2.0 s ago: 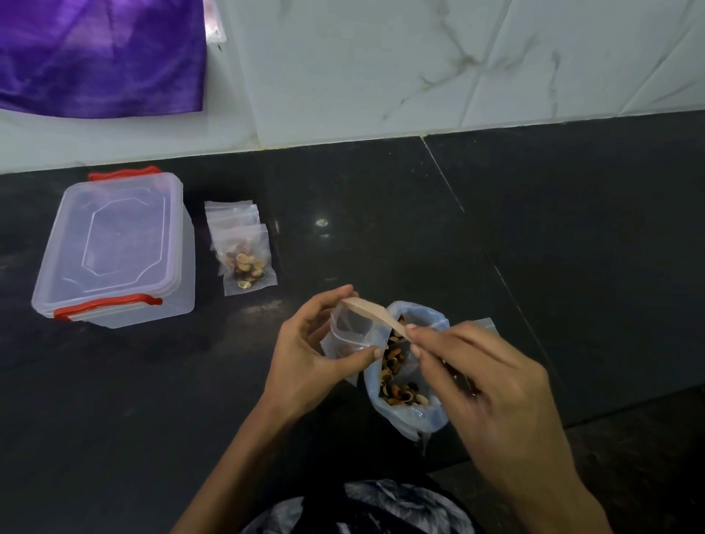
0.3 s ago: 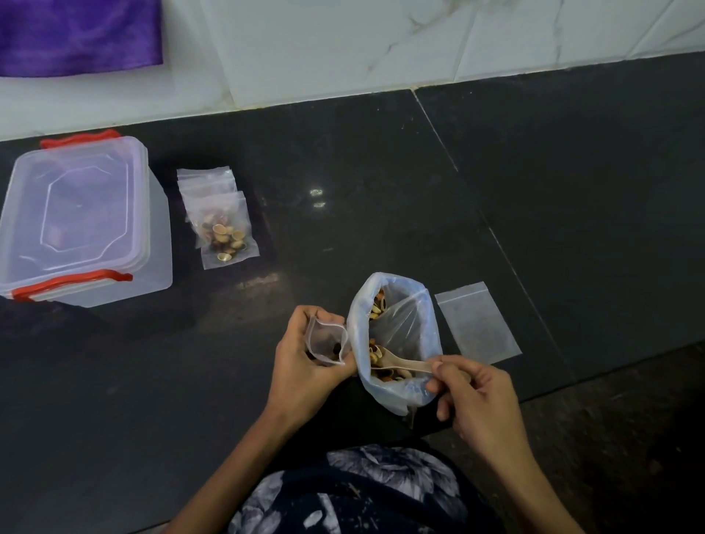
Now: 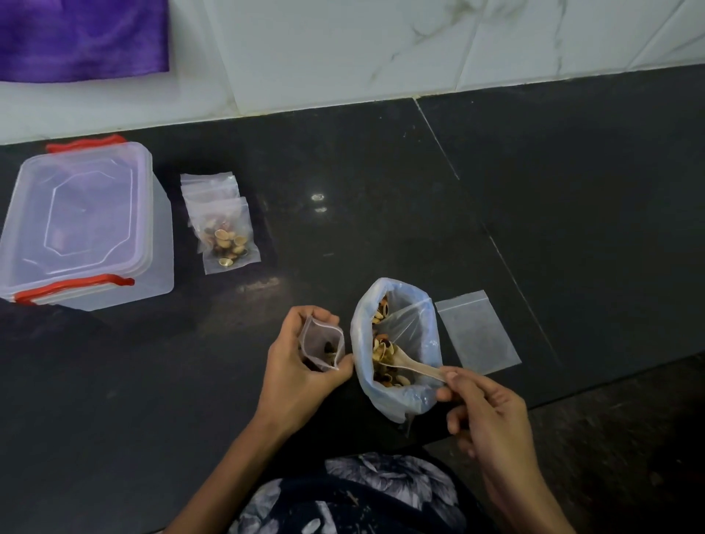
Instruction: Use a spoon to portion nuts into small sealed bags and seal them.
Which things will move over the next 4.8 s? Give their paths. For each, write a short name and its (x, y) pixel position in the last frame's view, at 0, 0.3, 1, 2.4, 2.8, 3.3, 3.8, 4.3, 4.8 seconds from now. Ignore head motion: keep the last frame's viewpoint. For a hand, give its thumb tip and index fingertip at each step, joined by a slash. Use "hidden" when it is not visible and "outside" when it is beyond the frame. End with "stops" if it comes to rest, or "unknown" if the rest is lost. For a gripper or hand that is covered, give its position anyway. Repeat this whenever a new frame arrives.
small wooden spoon: (426, 370) (438, 365) (368, 352) (421, 364) (410, 388) (423, 379) (443, 358) (353, 356) (430, 356)
small clear zip bag: (322, 345) (320, 335) (327, 343) (338, 382) (333, 385) (331, 386) (323, 353) stops
left hand: (362, 361)/(334, 326) (363, 355)/(331, 301) (366, 359)/(341, 305) (361, 375)/(345, 341) (355, 376)/(340, 337) (361, 381)/(334, 332) (362, 362)/(326, 282) (366, 362)/(318, 276) (352, 357)/(291, 286)
right hand: (448, 374)/(433, 371) (463, 370)/(448, 367) (377, 367)/(368, 341) (431, 354)/(427, 370) (419, 383)/(412, 400) (450, 378)/(437, 383) (476, 358)/(459, 362) (366, 385)/(359, 364) (471, 350)/(457, 354)

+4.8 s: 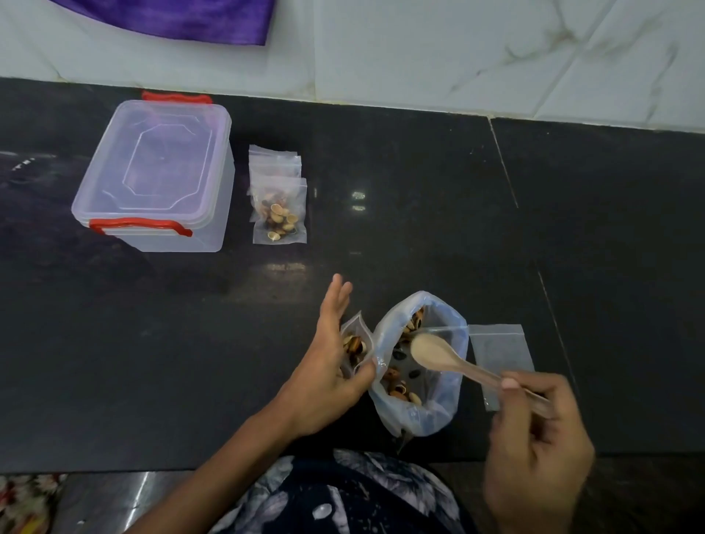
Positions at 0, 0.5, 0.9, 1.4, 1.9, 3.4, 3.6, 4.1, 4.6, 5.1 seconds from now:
small wooden spoon: (476, 373) (435, 385) stops
small clear zip bag: (355, 346) (312, 339) (289, 323) (293, 328) (285, 330) (230, 265) (230, 265) (257, 255) (276, 230) (274, 234)
left hand: (378, 357)/(337, 273) (304, 301)/(259, 255) (274, 271)/(238, 220) (298, 299)/(306, 291) (281, 297)/(293, 292) (170, 212)/(235, 227) (183, 239)/(231, 267) (220, 245)/(226, 247) (260, 250)/(252, 225) (263, 264)/(243, 228)
right hand: (512, 380)/(496, 380) (473, 308)/(464, 295) (304, 280)/(305, 273) (309, 269)/(293, 282) (300, 268)/(287, 274) (250, 207)/(235, 219) (258, 211)/(239, 216) (285, 208)/(278, 219) (304, 219)/(301, 203) (393, 227)/(383, 213)

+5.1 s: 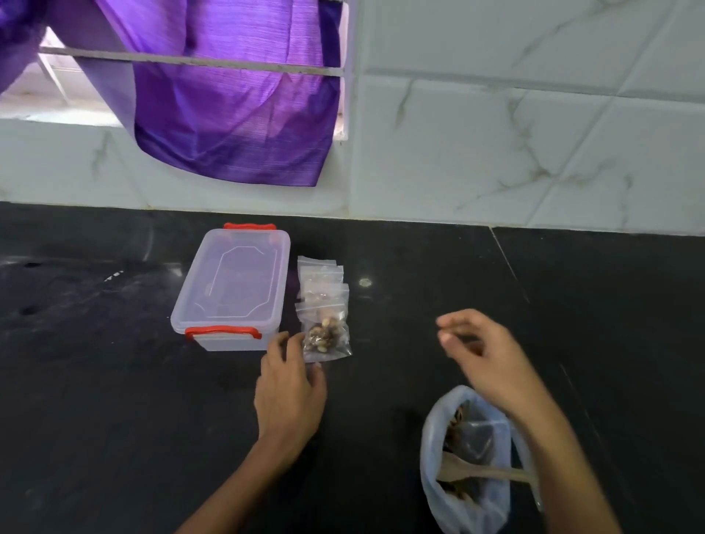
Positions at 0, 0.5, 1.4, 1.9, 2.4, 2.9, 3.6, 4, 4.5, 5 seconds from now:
small clear zip bag: (522, 451) (538, 452) (343, 403) (343, 445) (376, 399) (354, 448) (356, 453) (354, 420) (368, 405) (373, 418)
left hand: (320, 363)/(304, 330) (330, 392)/(317, 345) (346, 413)/(355, 412) (339, 434)/(343, 411) (350, 408)/(357, 416) (349, 412)/(350, 420) (357, 430)/(354, 434) (355, 408)/(354, 418) (356, 418)/(356, 439) (345, 408)/(346, 403)
right hand: (438, 333)/(430, 321) (538, 455)/(551, 448) (345, 443)/(355, 430) (355, 416)/(344, 413) (345, 429)/(355, 426) (347, 422)/(346, 413) (353, 429)/(350, 436) (362, 437)/(357, 430) (393, 423)/(389, 427) (402, 438)/(372, 427)

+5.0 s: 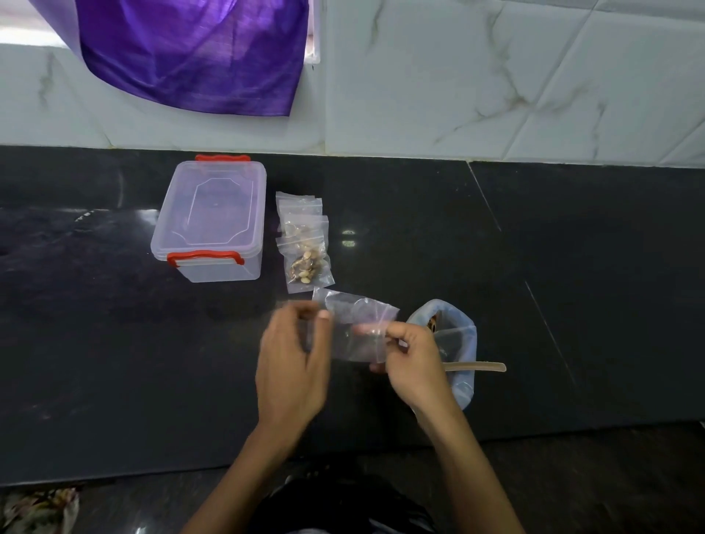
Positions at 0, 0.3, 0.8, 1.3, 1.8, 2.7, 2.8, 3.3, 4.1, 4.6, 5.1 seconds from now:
small wooden spoon: (463, 366) (463, 366) (463, 366) (463, 366) (463, 366) (463, 366) (463, 366) (463, 366) (463, 366) (457, 366) (453, 378)
small clear zip bag: (354, 326) (359, 330) (364, 344) (364, 363) (367, 351) (351, 332) (349, 333) (347, 346) (360, 348) (364, 343) (375, 340)
left hand: (326, 309)/(327, 308) (321, 308)/(333, 321) (328, 330)/(339, 342) (330, 342)/(343, 354) (331, 329)/(343, 335) (311, 311)/(321, 323) (308, 310)/(317, 323) (305, 324)/(314, 341) (387, 369)/(384, 316) (394, 361)/(371, 306) (403, 362)/(381, 314)
right hand: (379, 338)/(352, 329) (376, 343)/(369, 358) (369, 361)/(360, 321) (378, 360)/(365, 340) (382, 353)/(365, 348) (368, 330)/(342, 317) (366, 335)/(345, 323) (356, 348)/(344, 339) (380, 331)/(378, 329) (468, 372)/(474, 351) (459, 375)/(453, 370)

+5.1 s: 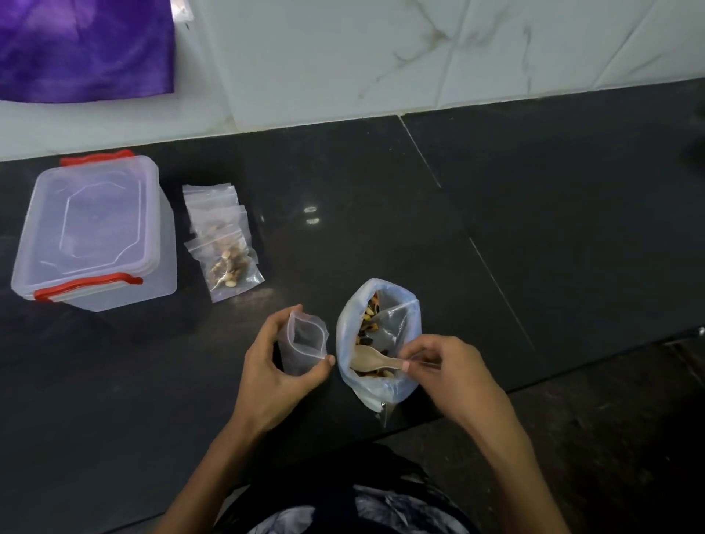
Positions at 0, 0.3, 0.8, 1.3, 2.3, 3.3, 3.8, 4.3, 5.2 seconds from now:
small wooden spoon: (397, 363) (412, 314) (390, 317) (390, 315) (393, 335) (390, 348) (383, 371) (382, 370) (422, 328)
small clear zip bag: (303, 342) (317, 321) (325, 313) (316, 312) (318, 303) (304, 329) (301, 337) (301, 336) (340, 331)
left hand: (336, 361)/(309, 310) (353, 331)/(329, 298) (348, 319)/(340, 301) (337, 312)/(333, 300) (339, 302)/(336, 288) (324, 323)/(320, 314) (327, 324)/(319, 326) (325, 332)/(315, 318) (374, 338)/(341, 298)
right hand: (404, 358)/(396, 354) (420, 322)/(409, 305) (398, 368)/(386, 332) (407, 355)/(390, 326) (404, 380)/(391, 347) (388, 398)/(378, 345) (395, 357)/(375, 362) (394, 369)/(375, 362) (437, 333)/(416, 313)

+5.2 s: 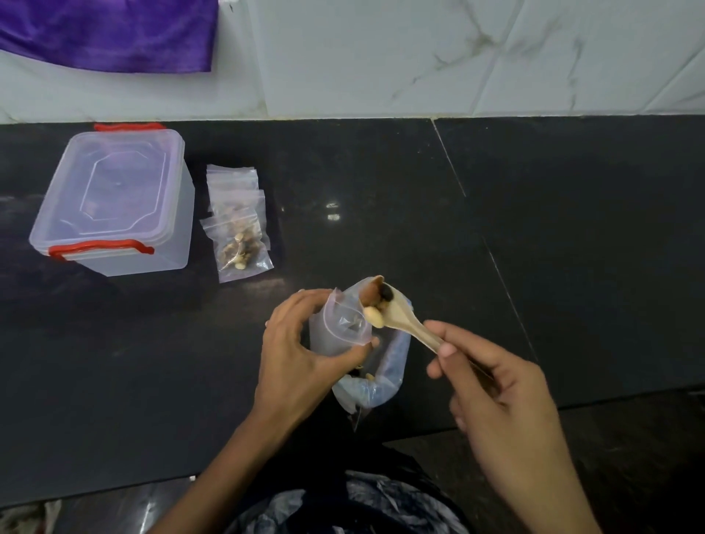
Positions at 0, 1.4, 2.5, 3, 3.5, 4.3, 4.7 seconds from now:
small wooden spoon: (424, 335) (371, 348) (405, 376) (385, 347) (335, 338) (379, 344) (367, 344)
small clear zip bag: (339, 327) (296, 344) (292, 341) (311, 344) (313, 346) (294, 354) (291, 355)
left hand: (374, 340)/(345, 294) (319, 341)/(323, 333) (330, 357)/(305, 316) (350, 356)/(318, 303) (343, 359)/(309, 300) (330, 363)/(293, 307) (326, 359)/(296, 313)
right hand: (440, 342)/(420, 318) (387, 378)/(365, 347) (420, 375)/(398, 367) (399, 349)/(376, 331) (354, 388)/(332, 343) (388, 356)/(376, 329) (379, 369)/(363, 333)

